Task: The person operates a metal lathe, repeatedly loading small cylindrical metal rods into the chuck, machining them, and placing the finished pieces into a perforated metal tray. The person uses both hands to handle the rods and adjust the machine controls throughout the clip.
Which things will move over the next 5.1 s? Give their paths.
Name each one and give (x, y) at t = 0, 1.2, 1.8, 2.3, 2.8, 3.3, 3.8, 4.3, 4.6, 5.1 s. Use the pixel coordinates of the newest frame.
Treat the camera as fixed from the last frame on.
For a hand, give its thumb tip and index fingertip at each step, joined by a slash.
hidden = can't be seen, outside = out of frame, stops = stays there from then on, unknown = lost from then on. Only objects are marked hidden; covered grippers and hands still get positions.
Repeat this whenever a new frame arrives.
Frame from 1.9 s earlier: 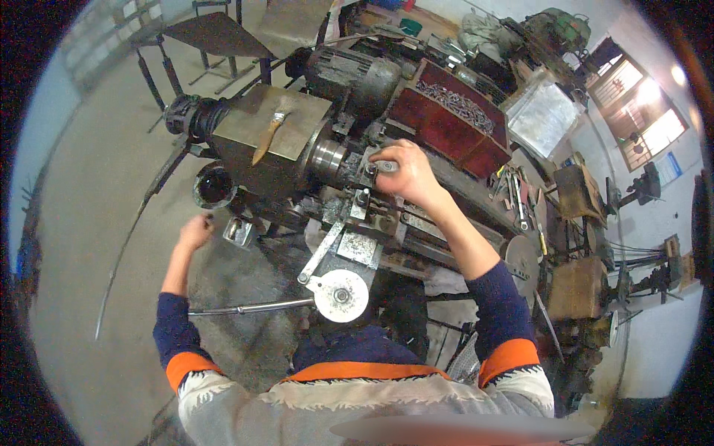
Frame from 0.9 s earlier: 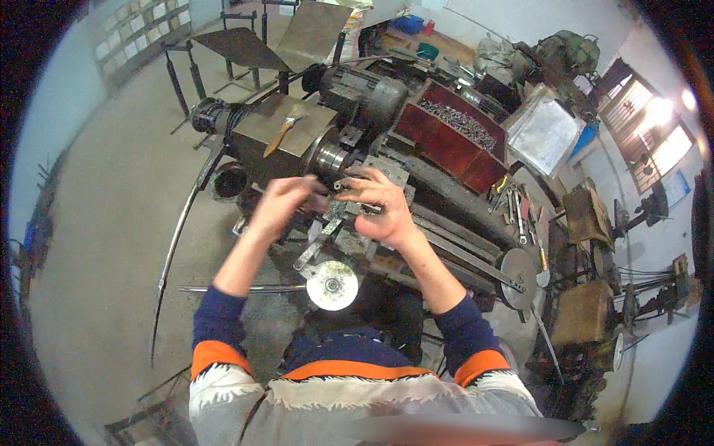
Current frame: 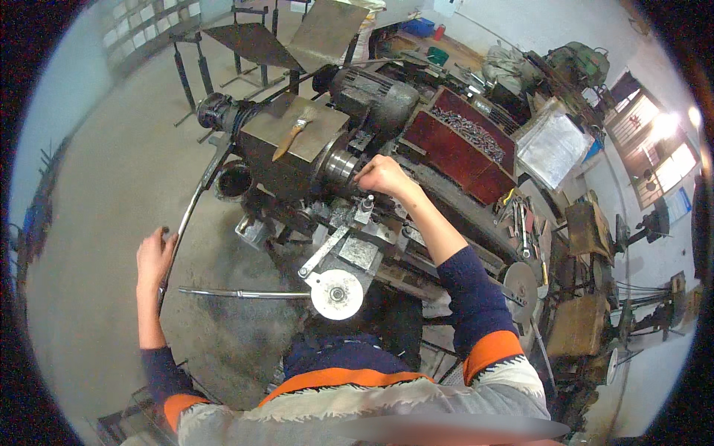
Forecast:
long curved chuck lever: (184, 223) (171, 189) stops
steel feed lever with white disc: (245, 294) (245, 294) (251, 293) (254, 280) (251, 278) (278, 244) (273, 244) (265, 240) stops
steel feed lever with grey disc: (542, 351) (542, 351) (547, 358) (516, 367) (520, 369) (520, 376) (531, 366) (543, 357) stops
left hand: (174, 235)/(165, 236) (243, 226)/(241, 223) (191, 268)/(190, 270) (187, 246)/(187, 243) (188, 248)/(187, 245) (236, 185)/(230, 180) (234, 186)/(227, 181) (214, 196)/(214, 197) (247, 224)/(237, 224) (240, 233)/(236, 229)
right hand: (364, 183)/(360, 176) (487, 246)/(484, 232) (538, 351)/(545, 347) (509, 367)/(515, 366) (515, 362)/(522, 368) (518, 364)/(520, 369) (525, 357)/(531, 360) (517, 350)/(531, 346) (490, 354)/(499, 349) (498, 283)/(504, 270)

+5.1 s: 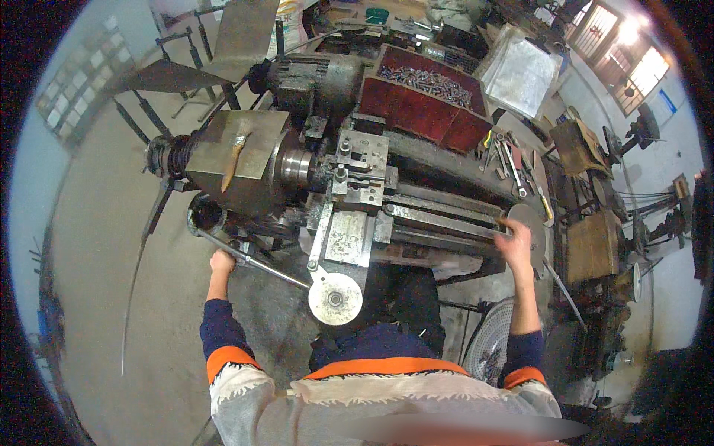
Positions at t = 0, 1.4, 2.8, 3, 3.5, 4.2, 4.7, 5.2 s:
long curved chuck lever: (142, 248) (142, 248) (142, 248) (142, 248) (142, 248) (142, 248) (142, 248) (170, 272)
small cylindrical metal rod: (316, 171) (409, 243) hidden hidden hidden hidden hidden hidden
small cylindrical metal rod: hidden hidden hidden (491, 358) (477, 332) (427, 253) (387, 269) (357, 222)
left hand: (231, 256)/(226, 253) (413, 254)/(424, 236) (261, 239)/(260, 224) (260, 232)/(259, 218) (276, 221)/(278, 209) (413, 252)/(409, 240) (371, 273)/(370, 264) (167, 310)/(159, 306)
right hand: (499, 236)/(503, 220) (431, 285)/(415, 261) (486, 361)/(491, 358) (486, 361)/(490, 361) (488, 353)/(492, 353) (416, 292)/(425, 279) (398, 287)/(394, 276) (328, 179)/(327, 168)

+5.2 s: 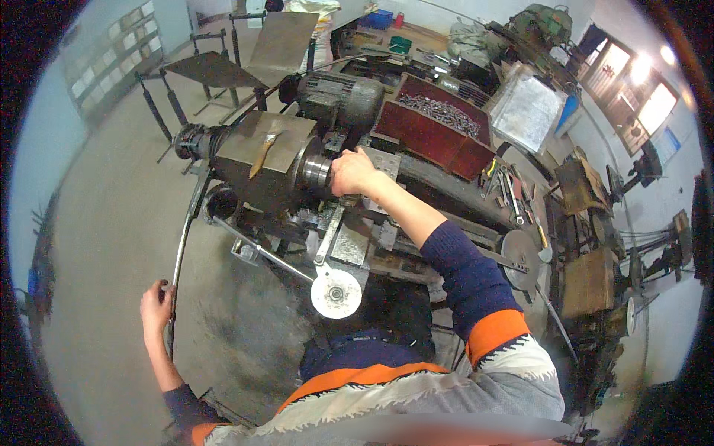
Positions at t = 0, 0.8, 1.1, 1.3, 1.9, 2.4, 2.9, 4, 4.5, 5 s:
long curved chuck lever: (181, 251) (141, 236) (154, 225) stops
steel feed lever with white disc: (262, 250) (262, 250) (262, 250) (262, 250) (264, 253) (269, 259) (267, 258) (249, 295) (248, 305) (255, 306)
steel feed lever with grey disc: (558, 321) (558, 321) (558, 321) (558, 321) (556, 326) (531, 344) (531, 340) (533, 336) (555, 319) (555, 321)
small cylindrical metal rod: (365, 226) (338, 174) stops
left hand: (171, 286)/(164, 281) (129, 254)/(127, 250) (209, 237)/(205, 234) (238, 245)/(237, 246) (216, 224)/(217, 230) (227, 212)/(219, 215) (225, 214)/(222, 218) (194, 286)/(188, 282) (190, 301)/(187, 302) (228, 249)/(219, 241)
right hand: (342, 187)/(343, 178) (345, 184)/(345, 178) (382, 193)/(373, 176) (464, 235)/(460, 220) (548, 322)/(553, 319) (526, 341)/(533, 341) (524, 340)/(532, 340) (529, 339)/(534, 343) (549, 316)/(554, 318) (515, 330)/(527, 324)

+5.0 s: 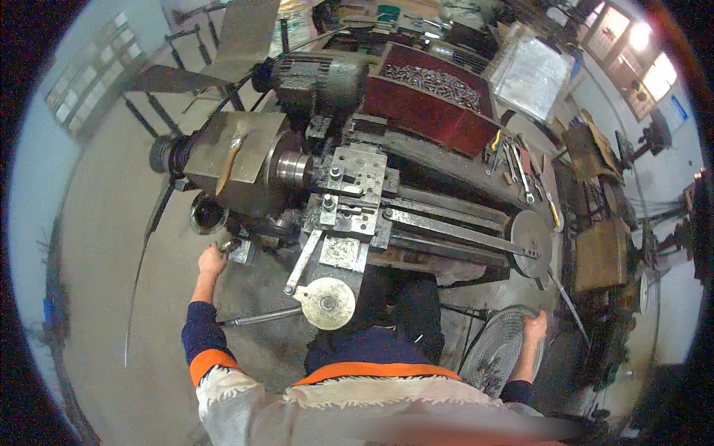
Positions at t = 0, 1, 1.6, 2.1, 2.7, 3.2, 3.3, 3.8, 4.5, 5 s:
long curved chuck lever: (146, 243) (143, 253) (161, 289) (161, 289) (161, 289) (137, 265) (134, 258) (145, 249) stops
steel feed lever with white disc: (257, 319) (257, 319) (257, 319) (257, 319) (257, 319) (257, 319) (257, 319) (257, 319) (245, 316) (242, 308)
steel feed lever with grey disc: (570, 307) (570, 307) (570, 307) (570, 307) (570, 307) (570, 307) (570, 307) (570, 307) (565, 311) (547, 324)
small cylindrical metal rod: (312, 172) (315, 169) (304, 181) (320, 214) (316, 170) (317, 172) (319, 167) (314, 173) stops
left hand: (224, 255)/(214, 247) (138, 256)/(130, 253) (211, 238)/(222, 244) (318, 211)/(321, 218) (163, 289)/(152, 281) (133, 281)/(133, 281) (129, 273)/(129, 272) (230, 248)/(226, 245) (193, 297)/(190, 295) (184, 286)/(184, 282)
right hand: (528, 316)/(540, 309) (326, 175)/(324, 163) (331, 194)/(311, 180) (336, 237)/(327, 221) (321, 175)/(322, 168) (323, 174)/(327, 168) (324, 173)/(327, 167) (439, 199)/(435, 184) (556, 301)/(565, 295) (540, 323)/(549, 321)

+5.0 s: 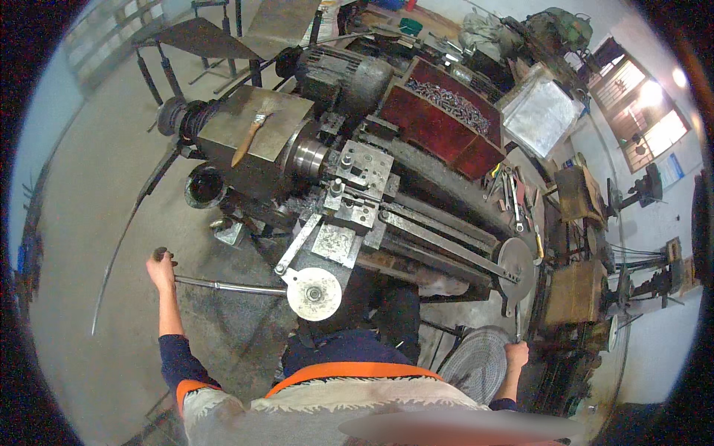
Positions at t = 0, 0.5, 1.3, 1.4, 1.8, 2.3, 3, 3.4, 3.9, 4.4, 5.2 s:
long curved chuck lever: (132, 216) (132, 216) (132, 216) (132, 216) (132, 216) (132, 216) (132, 216) (147, 201) (165, 218) (160, 234) (160, 234)
steel feed lever with white disc: (225, 285) (226, 282) (247, 244) stops
steel feed lever with grey disc: (518, 348) (528, 343) (516, 351) (524, 348) (547, 321) stops
small cylindrical metal rod: (329, 164) (329, 164) (329, 164) (329, 164) (329, 164) (329, 164) (329, 164) (348, 171) (379, 184) (441, 216) (494, 361)
left hand: (166, 254)/(166, 249) (167, 255)/(165, 252) (206, 185)/(198, 180) (204, 185)/(196, 180) (203, 185)/(199, 182) (221, 230)/(213, 227) (201, 222)/(193, 213) (138, 235)/(124, 234) (170, 245)/(153, 236) (260, 217)/(254, 210) (245, 208)/(237, 198)
right hand: (510, 347)/(519, 346) (522, 336)/(528, 340) (513, 344)/(519, 347) (520, 339)/(524, 343) (537, 315)/(545, 314) (497, 334)/(504, 330) (453, 219)/(453, 197) (323, 180)/(325, 168) (390, 221)/(376, 193) (444, 245)/(438, 224) (484, 361)/(489, 358)

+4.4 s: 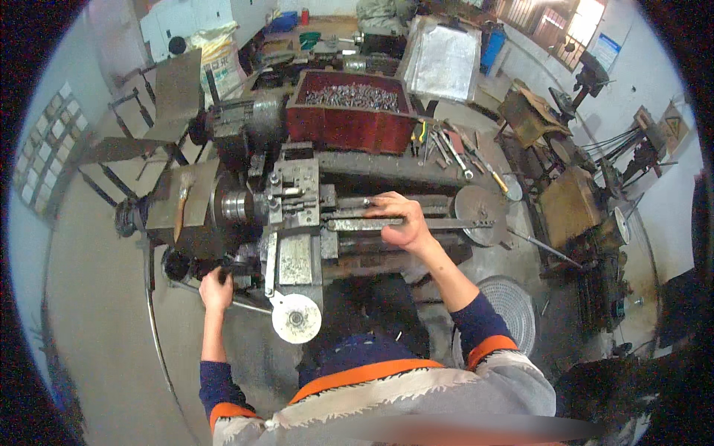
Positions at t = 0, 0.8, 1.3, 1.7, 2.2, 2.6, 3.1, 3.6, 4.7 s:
long curved chuck lever: (151, 303) (151, 303) (151, 303) (151, 303) (151, 303) (151, 303) (154, 321) (127, 323) (131, 306)
small cylindrical metal rod: (367, 202) (507, 307) hidden hidden hidden hidden hidden hidden hidden
small cylindrical metal rod: hidden hidden (476, 333) (468, 289) (348, 258) (282, 204) (269, 198) (279, 196) (265, 201)
left hand: (229, 273)/(223, 270) (217, 272)/(208, 266) (213, 268)/(204, 262) (231, 263)/(230, 257) (341, 264)/(337, 265) (223, 262)/(219, 258) (173, 361)/(165, 363) (128, 355)/(127, 354) (187, 299)/(183, 297)
right hand: (385, 226)/(370, 210) (500, 311)/(503, 306) (477, 336)/(484, 335) (470, 306)/(472, 291) (363, 285)/(345, 271) (294, 226)/(284, 217) (271, 211)/(266, 206) (271, 210)/(271, 200) (522, 241)/(525, 227)

